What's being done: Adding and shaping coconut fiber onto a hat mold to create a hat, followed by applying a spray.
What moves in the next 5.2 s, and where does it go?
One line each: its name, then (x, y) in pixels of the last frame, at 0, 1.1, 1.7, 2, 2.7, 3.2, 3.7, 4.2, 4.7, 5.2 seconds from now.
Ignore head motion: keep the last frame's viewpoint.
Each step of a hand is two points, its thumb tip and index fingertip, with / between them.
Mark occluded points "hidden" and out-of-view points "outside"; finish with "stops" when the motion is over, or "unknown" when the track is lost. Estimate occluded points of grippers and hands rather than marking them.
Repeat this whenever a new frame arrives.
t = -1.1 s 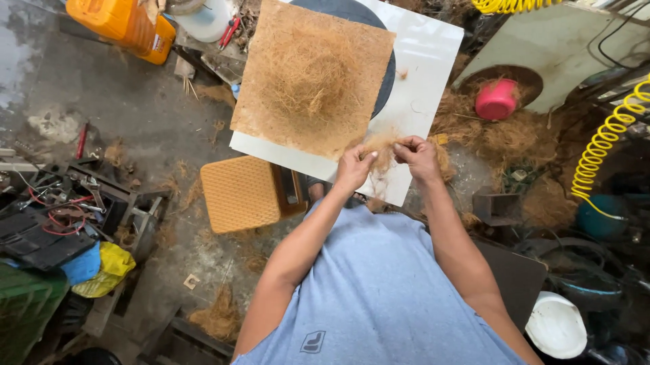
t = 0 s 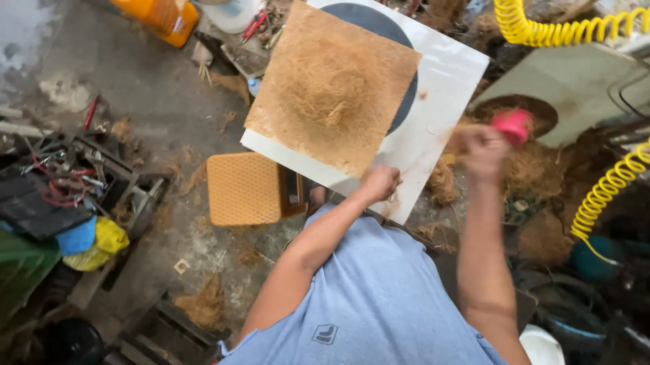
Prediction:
tuft of brown coconut fiber: (462, 139) (330, 129) (315, 120) (310, 122) (304, 122) (301, 123) (299, 119) (308, 122) (315, 121) (317, 105)
left hand: (399, 181)/(395, 181) (313, 134)/(314, 132) (304, 126)/(295, 107) (297, 123)/(289, 104) (300, 132)/(294, 101) (293, 118)/(293, 118) (280, 114)/(279, 101) (289, 122)/(289, 112) (309, 141)/(315, 127) (311, 121)/(316, 113)
right hand: (455, 127)/(460, 127) (341, 135)/(344, 132) (327, 122)/(329, 121) (322, 124)/(324, 123) (305, 125)/(308, 122) (294, 132)/(301, 125) (300, 127)/(309, 117) (323, 130)/(330, 123) (332, 128)/(333, 135) (322, 108)/(328, 107)

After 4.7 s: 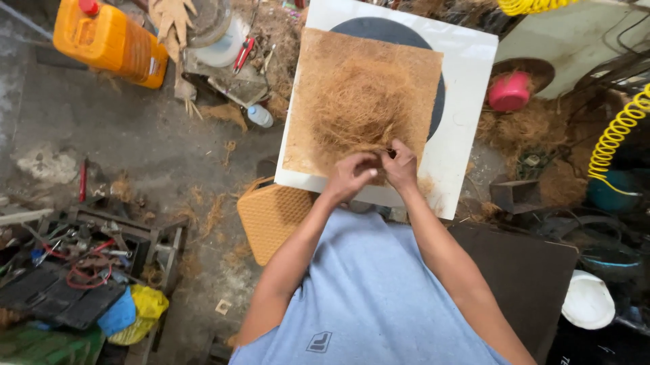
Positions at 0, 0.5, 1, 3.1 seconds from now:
tuft of brown coconut fiber: (372, 149) (375, 135) hidden hidden
left hand: (378, 173)/(377, 157) (376, 153)/(376, 143) (381, 192)/(379, 195) unknown
right hand: (385, 150)/(389, 157) (380, 136)/(386, 134) (464, 124)/(468, 115) (559, 134)/(577, 124)

